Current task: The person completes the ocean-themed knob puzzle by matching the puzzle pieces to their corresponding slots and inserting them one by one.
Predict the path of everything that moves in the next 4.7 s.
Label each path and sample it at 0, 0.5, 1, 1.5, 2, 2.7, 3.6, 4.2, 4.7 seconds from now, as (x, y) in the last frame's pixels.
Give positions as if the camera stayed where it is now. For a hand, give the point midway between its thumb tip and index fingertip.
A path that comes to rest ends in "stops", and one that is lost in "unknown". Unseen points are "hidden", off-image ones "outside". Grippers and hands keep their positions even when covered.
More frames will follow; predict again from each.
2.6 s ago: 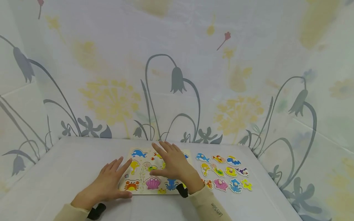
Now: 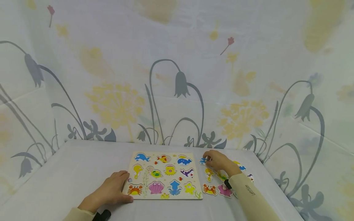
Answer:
light blue dolphin puzzle piece: (205, 161) (204, 161) (202, 161) (191, 157) (174, 155) (152, 158) (140, 157) stops
right hand: (205, 161) (205, 161) (204, 160) (193, 157) (176, 155) (157, 157) (144, 155) stops

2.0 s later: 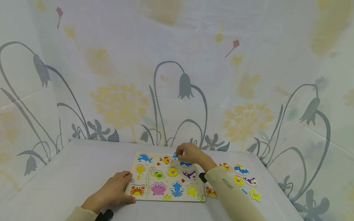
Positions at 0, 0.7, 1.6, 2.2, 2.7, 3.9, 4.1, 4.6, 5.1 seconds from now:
light blue dolphin puzzle piece: (176, 157) (155, 159) (142, 157) stops
right hand: (179, 156) (160, 158) (147, 156) (145, 156) (145, 156) (161, 161) (171, 162) (197, 160) (216, 162)

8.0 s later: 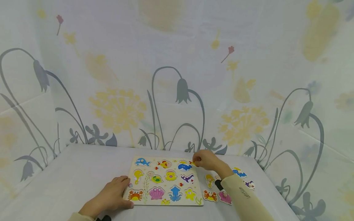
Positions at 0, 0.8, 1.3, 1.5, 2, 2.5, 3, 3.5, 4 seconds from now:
yellow and red fish puzzle piece: (195, 163) (174, 164) (164, 164) stops
right hand: (195, 162) (174, 163) (167, 162) (165, 163) (164, 163) (165, 163) (164, 164) (169, 162) (191, 165)

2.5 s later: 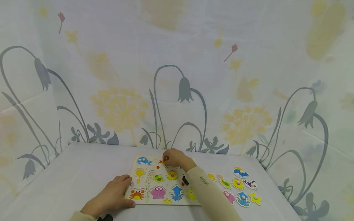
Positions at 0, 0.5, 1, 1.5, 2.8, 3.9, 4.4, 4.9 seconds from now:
dark blue whale puzzle piece: (241, 172) (241, 172) (241, 172) (241, 172) (241, 172) (239, 172) (239, 171) (228, 167)
right hand: (166, 162) (166, 163) (171, 161) (193, 165) (235, 171) (240, 171) (240, 171) (229, 166)

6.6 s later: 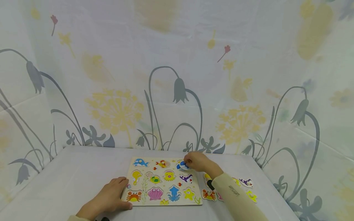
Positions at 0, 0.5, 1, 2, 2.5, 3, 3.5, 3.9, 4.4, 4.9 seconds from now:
right hand: (187, 164) (183, 164) (182, 165) (183, 164) (182, 164) (185, 163) (192, 166) (198, 170) (206, 171) (206, 178)

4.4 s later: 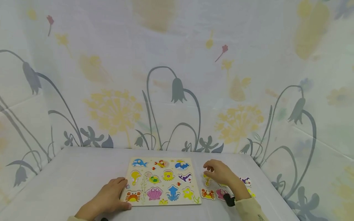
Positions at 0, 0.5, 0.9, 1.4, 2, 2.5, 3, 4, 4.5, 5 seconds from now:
yellow seahorse puzzle piece: (207, 179) (207, 179) (207, 179) (207, 179) (204, 179) (190, 179) (168, 178) (139, 177) (134, 177) (133, 178)
right hand: (205, 171) (205, 177) (206, 179) (206, 179) (203, 177) (190, 177) (169, 178) (141, 176) (136, 177) (135, 177)

